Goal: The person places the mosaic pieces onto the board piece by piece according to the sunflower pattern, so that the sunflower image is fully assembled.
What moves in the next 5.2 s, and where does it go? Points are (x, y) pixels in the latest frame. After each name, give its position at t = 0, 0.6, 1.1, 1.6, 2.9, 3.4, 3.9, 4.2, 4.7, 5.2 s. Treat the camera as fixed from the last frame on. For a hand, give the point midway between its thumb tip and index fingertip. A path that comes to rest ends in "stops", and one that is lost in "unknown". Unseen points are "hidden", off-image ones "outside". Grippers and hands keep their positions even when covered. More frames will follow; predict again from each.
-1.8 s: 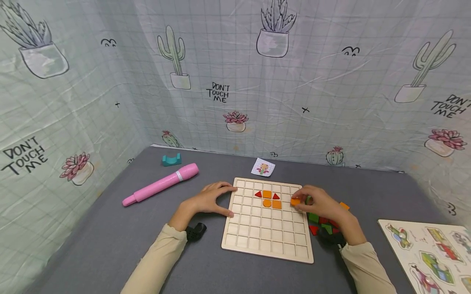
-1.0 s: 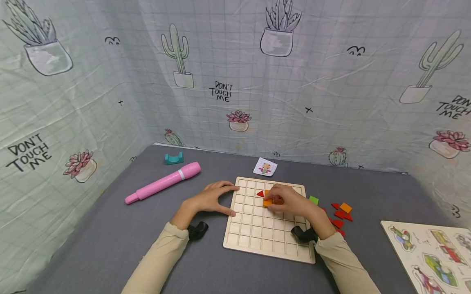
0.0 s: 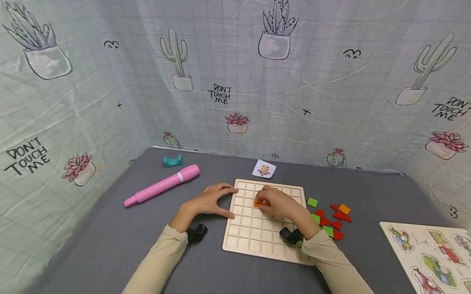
red triangle tile: (334, 207) (334, 207) (334, 207) (334, 207) (334, 207) (331, 206) (331, 204) (328, 205) (316, 206) (301, 212)
right hand: (256, 208) (257, 205) (274, 206) (294, 207) (337, 209) (332, 209) (330, 209) (328, 208) (314, 210) (299, 215)

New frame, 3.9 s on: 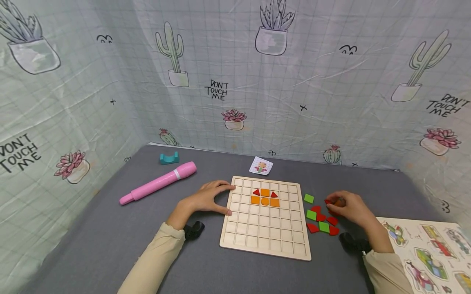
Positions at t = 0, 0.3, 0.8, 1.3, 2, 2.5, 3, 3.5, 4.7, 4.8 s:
red triangle tile: (327, 201) (325, 201) (313, 203) (298, 209) (278, 211) (275, 211) stops
right hand: (326, 206) (324, 205) (311, 206) (297, 212) (276, 216) (274, 212) (272, 212) (288, 209) (339, 213) (341, 214)

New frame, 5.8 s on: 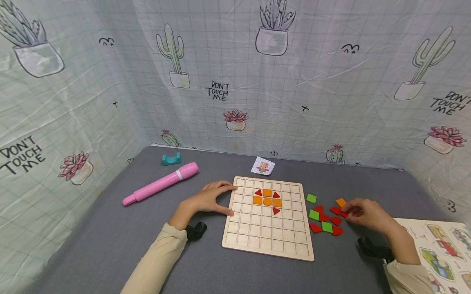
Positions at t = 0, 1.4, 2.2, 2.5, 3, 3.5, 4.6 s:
red triangle tile: (344, 215) (314, 212) (276, 207) (264, 208) (257, 208) stops
right hand: (345, 218) (312, 215) (275, 211) (262, 212) (255, 211) (256, 211) (302, 204)

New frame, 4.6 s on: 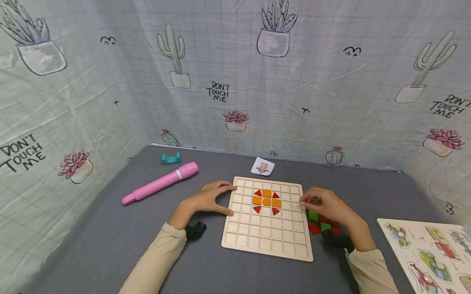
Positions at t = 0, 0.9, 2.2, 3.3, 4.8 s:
orange square tile: hidden hidden (337, 202) (303, 203) (266, 212)
right hand: (301, 205) (333, 203) (332, 203) (297, 205) (265, 214)

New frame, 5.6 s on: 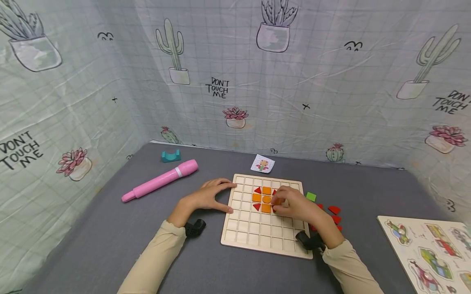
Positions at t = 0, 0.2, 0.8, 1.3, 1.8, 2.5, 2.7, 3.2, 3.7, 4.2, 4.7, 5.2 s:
green square tile: (311, 197) (311, 197) (311, 197) (310, 196) (312, 197) (298, 202) (290, 207) (278, 214) (270, 220) (266, 219) stops
right hand: (272, 208) (280, 205) (306, 198) (310, 201) (310, 200) (296, 205) (289, 209) (277, 217) (269, 224) (264, 225) (277, 219) (302, 221)

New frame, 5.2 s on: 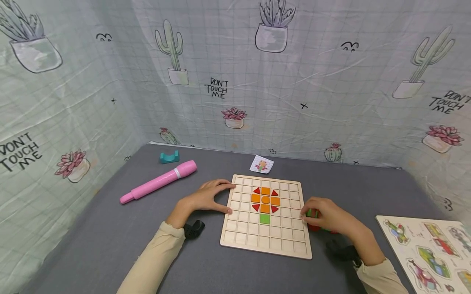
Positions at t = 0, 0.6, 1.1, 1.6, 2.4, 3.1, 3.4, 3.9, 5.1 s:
red quarter-circle tile: (313, 227) (313, 227) (312, 224) (312, 219) (283, 220) (275, 221) stops
right hand: (301, 220) (311, 228) (308, 228) (307, 223) (278, 226) (275, 223) (275, 224) (284, 220) (315, 210)

